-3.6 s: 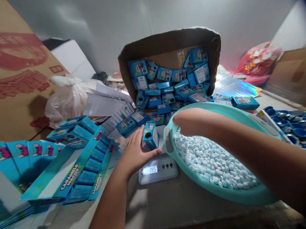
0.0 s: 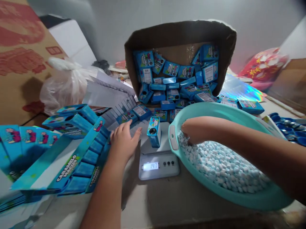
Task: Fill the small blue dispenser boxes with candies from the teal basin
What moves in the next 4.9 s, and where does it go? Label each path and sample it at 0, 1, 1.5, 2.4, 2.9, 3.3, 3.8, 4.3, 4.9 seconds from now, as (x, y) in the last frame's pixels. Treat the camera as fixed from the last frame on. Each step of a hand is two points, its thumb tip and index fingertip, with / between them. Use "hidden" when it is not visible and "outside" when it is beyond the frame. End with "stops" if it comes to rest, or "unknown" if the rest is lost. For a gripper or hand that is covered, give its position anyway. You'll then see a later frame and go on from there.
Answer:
left hand: (139, 128)/(132, 121) (136, 127)/(125, 116) (137, 127)/(126, 117) (137, 127)/(128, 118) (138, 127)/(131, 119) (140, 129)/(134, 122) (140, 130)/(136, 123) (140, 130)/(136, 124) (137, 128)/(134, 124)

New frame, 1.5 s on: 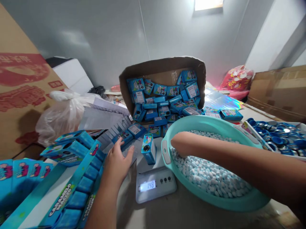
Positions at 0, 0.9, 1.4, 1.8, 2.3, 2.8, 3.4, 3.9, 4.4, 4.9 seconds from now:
left hand: (132, 146)/(122, 138) (132, 146)/(124, 138) (133, 146)/(126, 139) (135, 148)/(129, 141) (135, 149)/(131, 142) (135, 149)/(131, 143) (132, 147)/(129, 143) (132, 148)/(128, 143) (133, 148)/(129, 142) (137, 149)/(132, 143)

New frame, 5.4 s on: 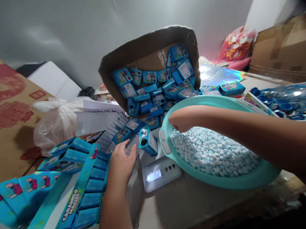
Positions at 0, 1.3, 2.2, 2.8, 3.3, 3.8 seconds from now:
right hand: (183, 128)/(183, 130) (143, 138)/(137, 142) (151, 141)/(137, 142) (170, 122)/(170, 125) (183, 138)/(181, 136) (178, 128)/(176, 128)

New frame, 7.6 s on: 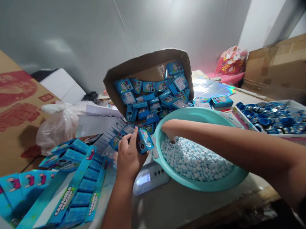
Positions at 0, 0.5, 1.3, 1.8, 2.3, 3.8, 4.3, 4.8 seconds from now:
small blue dispenser box: (143, 141) (131, 149) stops
left hand: (147, 145)/(137, 126) (125, 161)/(121, 136) (87, 156)/(110, 142) (89, 154)/(111, 143) (98, 147)/(112, 143) (140, 157)/(140, 158) (126, 153)/(127, 151) (110, 148)/(117, 147)
right hand: (172, 141)/(169, 138) (176, 140)/(173, 139) (175, 136)/(172, 140) (171, 137)/(172, 141) (169, 136)/(168, 138) (143, 161)/(138, 160) (165, 134)/(163, 137) (173, 144)/(170, 142)

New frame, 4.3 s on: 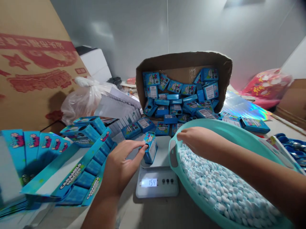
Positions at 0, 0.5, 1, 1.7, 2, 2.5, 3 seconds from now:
small white and blue candy: hidden hidden hidden hidden hidden (175, 145) (163, 162)
left hand: (144, 149)/(146, 147) (130, 139)/(134, 139) (124, 140)/(128, 137) (129, 142)/(129, 135) (130, 142)/(128, 135) (154, 155)/(153, 147) (159, 162)/(165, 160)
right hand: (188, 143)/(184, 145) (192, 156)/(187, 153) unknown

